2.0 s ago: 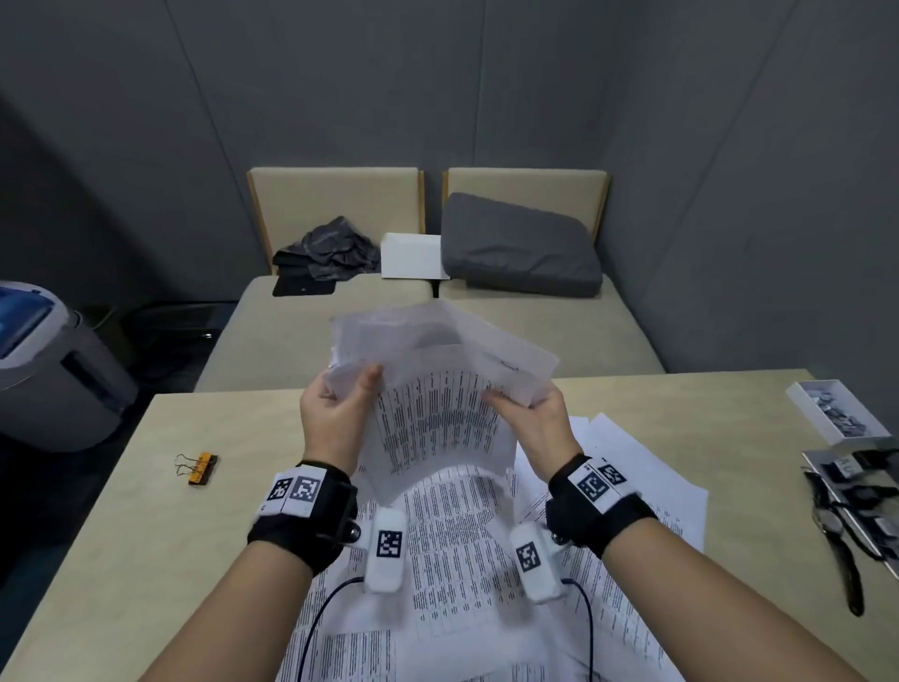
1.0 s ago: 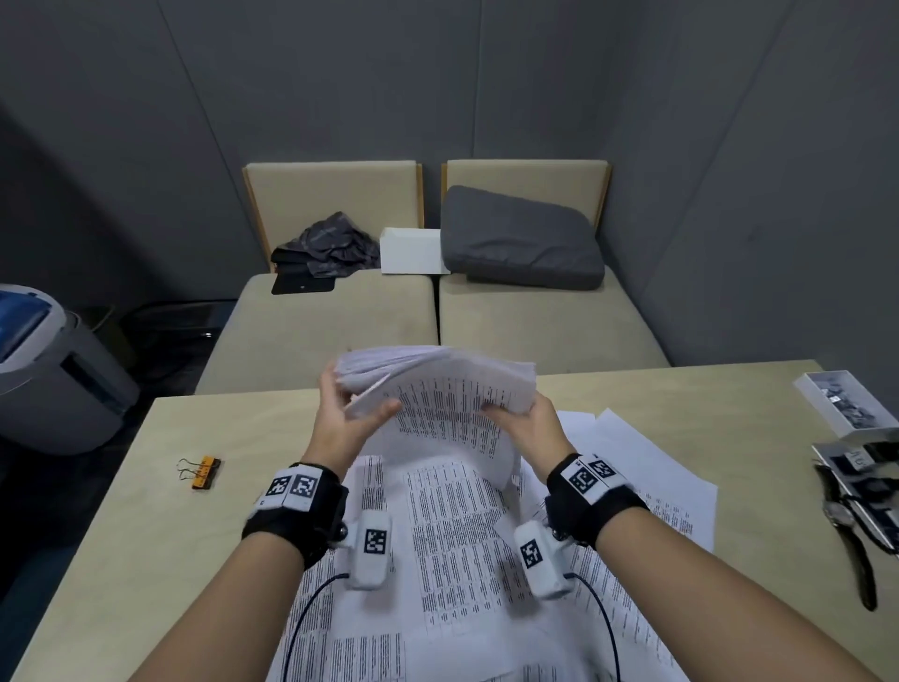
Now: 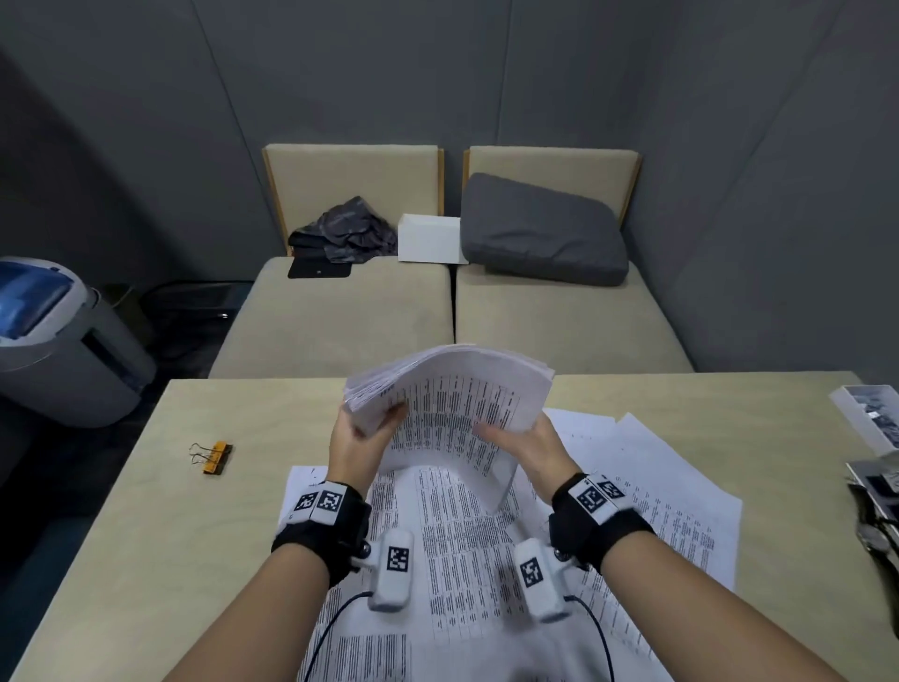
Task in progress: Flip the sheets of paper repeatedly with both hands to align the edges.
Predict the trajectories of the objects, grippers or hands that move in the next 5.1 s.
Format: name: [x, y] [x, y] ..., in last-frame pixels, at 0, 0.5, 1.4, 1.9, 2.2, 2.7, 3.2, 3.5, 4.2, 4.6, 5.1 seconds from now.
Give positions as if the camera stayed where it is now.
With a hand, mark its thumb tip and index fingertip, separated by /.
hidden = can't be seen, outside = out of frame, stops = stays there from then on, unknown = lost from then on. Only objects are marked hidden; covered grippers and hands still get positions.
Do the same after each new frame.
stack of printed papers: [448, 415] [463, 416] [458, 538] [455, 537] [456, 539] [456, 539] [458, 540] [457, 539] [464, 607] [447, 602] [471, 549]
bunch of printed sheets: [666, 503] [666, 503] [631, 544] [618, 525] [625, 520] [617, 525] [675, 437] [661, 308] [532, 392] [489, 483] [483, 561]
left hand: [407, 405]/[384, 384] [409, 433]/[415, 425] [410, 535]/[400, 537] [410, 535]/[398, 536] [410, 534]/[397, 534] [409, 534]/[396, 533] [411, 535]/[397, 534] [410, 537]/[397, 538] [381, 482]/[396, 527] [398, 491]/[394, 525] [421, 503]/[385, 518]
right hand: [473, 430]/[482, 404] [488, 427]/[486, 413] [650, 561]/[723, 571] [630, 533]/[697, 553] [647, 528]/[674, 533] [630, 526]/[657, 521] [701, 446]/[711, 448] [675, 359]/[677, 356] [552, 404]/[567, 398] [552, 474]/[550, 480] [524, 507]/[527, 510]

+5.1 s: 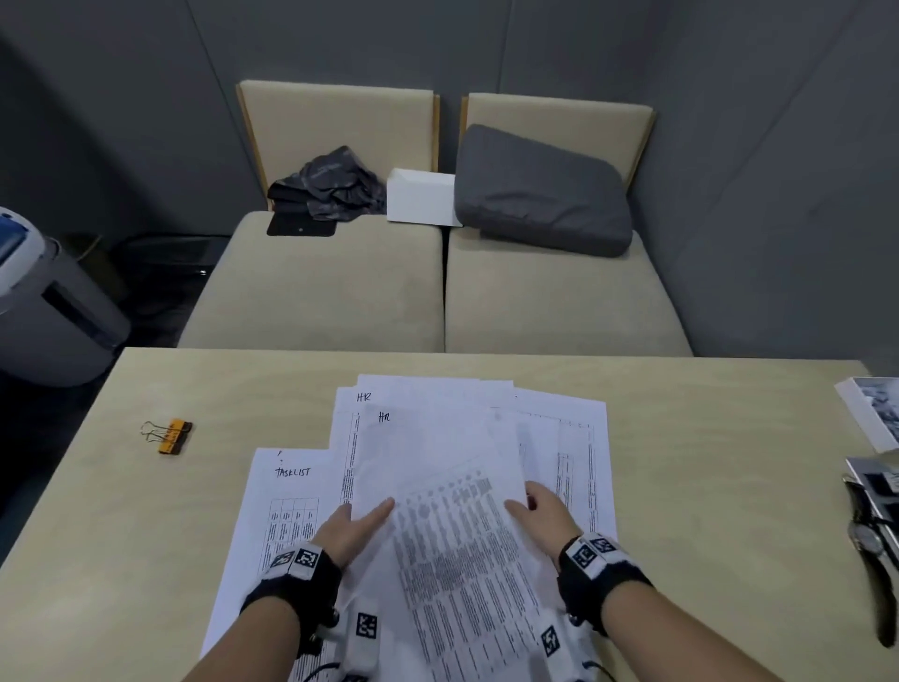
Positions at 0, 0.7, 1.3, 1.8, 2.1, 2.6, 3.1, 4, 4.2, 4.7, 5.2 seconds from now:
stack of printed papers: [447, 541] [443, 548] [445, 554] [457, 629] [433, 535] [453, 501] [488, 396] [438, 459] [425, 449] [494, 459] [523, 519]
few printed sheets: [565, 450] [559, 469] [603, 347] [475, 451] [430, 536] hidden hidden hidden hidden hidden hidden
small bunch of printed sheets: hidden hidden hidden hidden hidden hidden outside outside outside outside [379, 660]
left hand: [394, 494]/[358, 503] [388, 532]/[363, 519] [384, 529]/[347, 513] [367, 489]/[354, 515] [358, 464]/[383, 500] [399, 498]/[399, 466] [401, 419]/[406, 397] [367, 437]/[359, 406] [362, 444]/[345, 405] [373, 491]/[351, 462] [375, 604]/[358, 574]
right hand: [505, 500]/[508, 501] [534, 502]/[576, 494] [641, 346]/[644, 342] [555, 393]/[547, 392] [495, 476]/[513, 467] [505, 454]/[535, 445] [543, 426]/[561, 385] [480, 450]/[504, 405] [469, 475]/[483, 435] [540, 445]/[551, 421] [568, 501]/[583, 489]

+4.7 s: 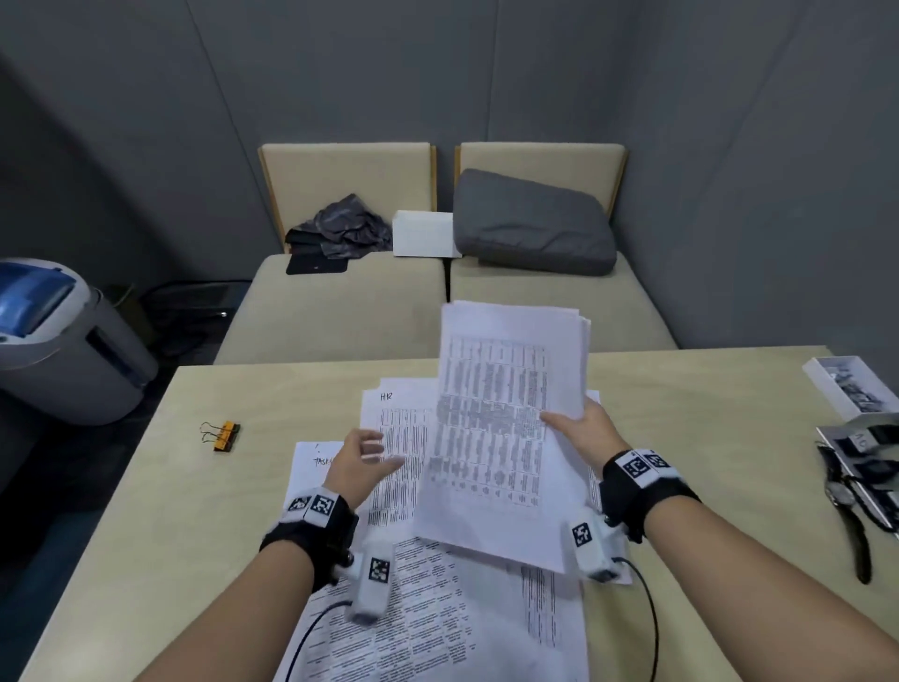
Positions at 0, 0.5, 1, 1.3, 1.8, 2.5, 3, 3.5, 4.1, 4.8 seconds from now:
stack of printed papers: [503, 429] [533, 492] [537, 495] [535, 492] [535, 495] [553, 494] [529, 498] [569, 492] [521, 487] [493, 409]
small bunch of printed sheets: [407, 612] [420, 580] [401, 488] [421, 503] [369, 408] [457, 474] [411, 382] [486, 388] hidden hidden
left hand: [404, 457]/[384, 438] [409, 565]/[393, 540] [357, 470]/[342, 480] [389, 497]/[367, 484] [320, 403]/[313, 415] [430, 477]/[399, 475] [373, 406]/[370, 395] [438, 402]/[426, 384] [482, 465]/[448, 459] [461, 413]/[417, 371]
right hand: [541, 412]/[549, 395] [571, 471]/[584, 462] [572, 470]/[602, 459] [575, 474]/[597, 468] [568, 471]/[597, 463] [563, 476]/[588, 470] [563, 479]/[583, 475] [586, 425]/[585, 465] [556, 471]/[558, 455] [518, 411]/[536, 368]

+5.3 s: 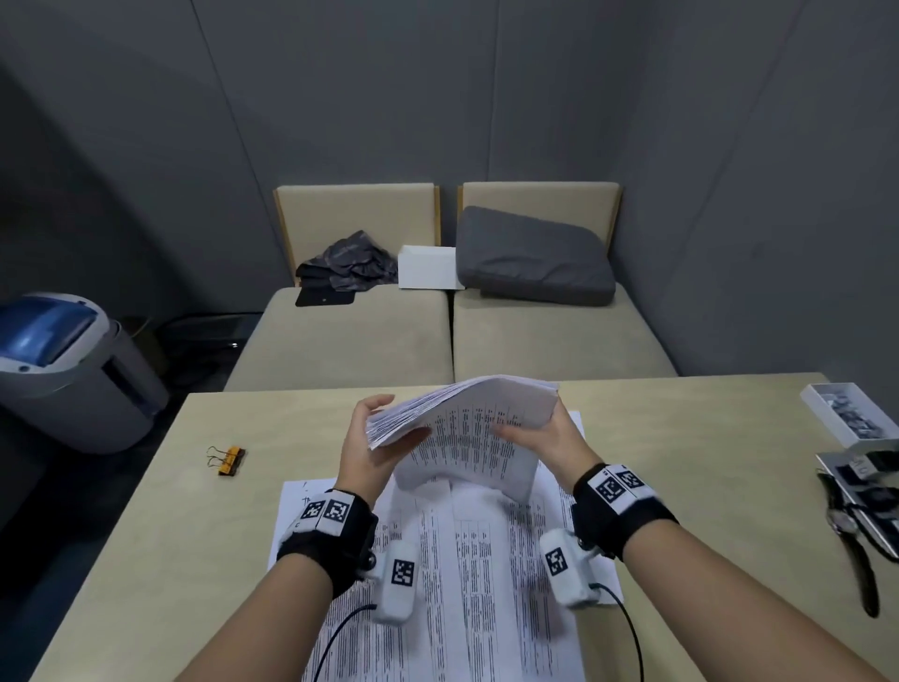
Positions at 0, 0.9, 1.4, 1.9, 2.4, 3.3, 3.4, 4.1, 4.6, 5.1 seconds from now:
stack of printed papers: [468, 433] [450, 420] [521, 544] [518, 548] [516, 543] [552, 526] [548, 533] [501, 545] [498, 540] [491, 532]
printed sheets headed TASKLIST: [344, 591] [344, 591] [351, 589] [358, 584] [325, 487] [478, 466] [488, 483] [478, 524] stops
printed sheets headed HR: hidden hidden hidden hidden hidden [336, 486] [336, 486] [366, 516] [370, 514] [325, 355]
left hand: [428, 433]/[398, 405] [401, 425]/[394, 418] [331, 576]/[262, 553] [329, 577]/[300, 578] [284, 453]/[278, 454] [441, 442]/[424, 433] [456, 462]/[436, 451] [357, 521]/[295, 494] [347, 507]/[333, 488] [269, 352]/[260, 351]
right hand: [486, 431]/[503, 393] [484, 408]/[491, 389] [553, 513]/[558, 501] [553, 516]/[571, 509] [557, 524]/[583, 509] [573, 455]/[545, 493] [550, 467]/[557, 493] [534, 534]/[564, 522] [545, 527]/[583, 510] [543, 532]/[569, 520]

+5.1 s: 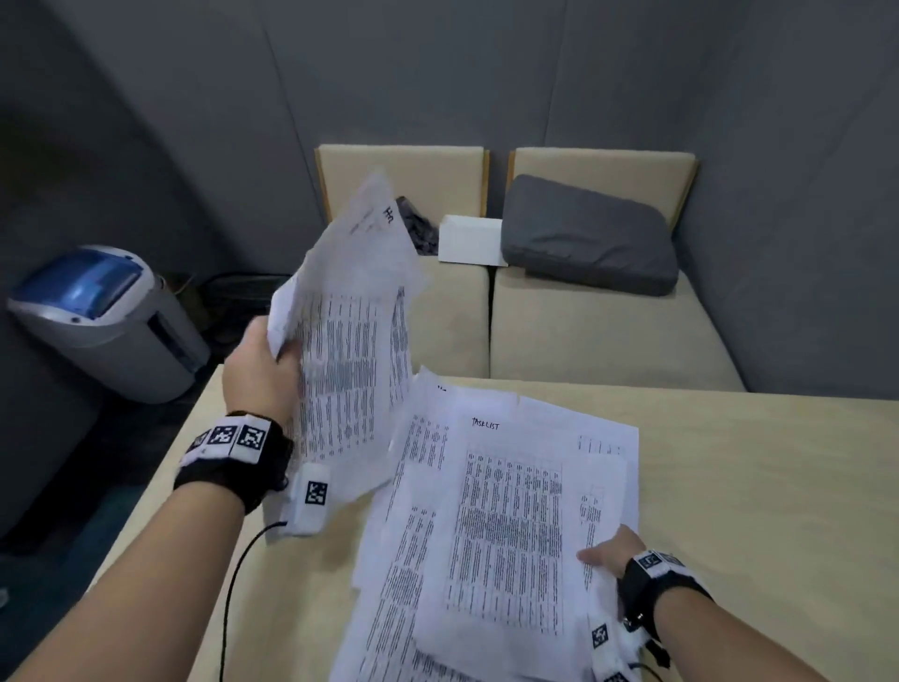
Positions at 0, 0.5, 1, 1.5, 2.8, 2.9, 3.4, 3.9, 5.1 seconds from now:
stack of printed papers: [520, 548] [525, 583] [519, 548] [512, 544] [515, 403] [518, 403] [503, 459] [492, 456] [555, 525]
printed sheets headed HR: [348, 359] [474, 384] [515, 532] [516, 532] hidden hidden hidden hidden hidden
printed table sheets: [426, 436] [426, 436] [426, 436] [426, 436] [426, 436] [426, 436] [426, 436] [426, 436] [444, 494]
left hand: [290, 344]/[281, 341] [401, 350]/[389, 339] [452, 511]/[418, 479] [426, 500]/[406, 488] [472, 413]/[431, 390] [456, 409]/[429, 381] [453, 445]/[415, 390] [441, 465]/[427, 434] [409, 508]/[397, 501]
right hand: [578, 558]/[608, 546] [579, 552]/[600, 545] [604, 488]/[604, 521] [605, 525]/[615, 532] [584, 448]/[586, 409] [574, 451]/[579, 409] [541, 462]/[569, 412] [528, 477]/[540, 437] [605, 524]/[607, 516]

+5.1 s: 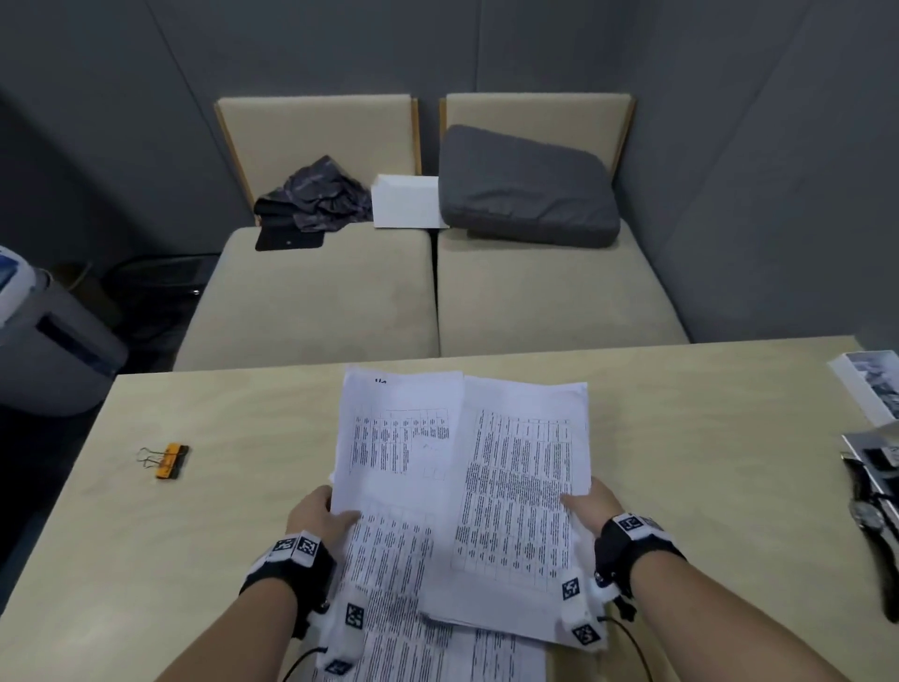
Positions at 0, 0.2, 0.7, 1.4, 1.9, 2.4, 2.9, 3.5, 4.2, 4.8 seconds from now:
stack of printed papers: [513, 503] [512, 506] [512, 505] [514, 523] [506, 511] [507, 510] [503, 514] [520, 506] [505, 575] [473, 541]
printed table sheets: [393, 492] [383, 487] [374, 385] [499, 515] hidden hidden hidden hidden hidden hidden
loose printed sheets: [499, 658] [499, 658] [499, 658] [499, 658] [399, 494] [401, 491] [408, 513] [375, 507] [372, 441] [443, 545]
left hand: [357, 512]/[343, 506] [322, 481]/[307, 491] [296, 347]/[299, 362] [444, 498]/[432, 488] [419, 507]/[372, 457] [407, 505]/[371, 460] [413, 501]/[386, 476] [314, 451]/[302, 449] [267, 420]/[256, 420] [355, 478]/[344, 475]
right hand: [561, 496]/[563, 486] [562, 497]/[562, 490] [563, 503]/[568, 493] [543, 502]/[560, 486] [567, 480]/[582, 480] [571, 482]/[580, 482] [567, 483]/[570, 485] [587, 491]/[590, 488] [576, 454]/[579, 464] [568, 485]/[559, 483]

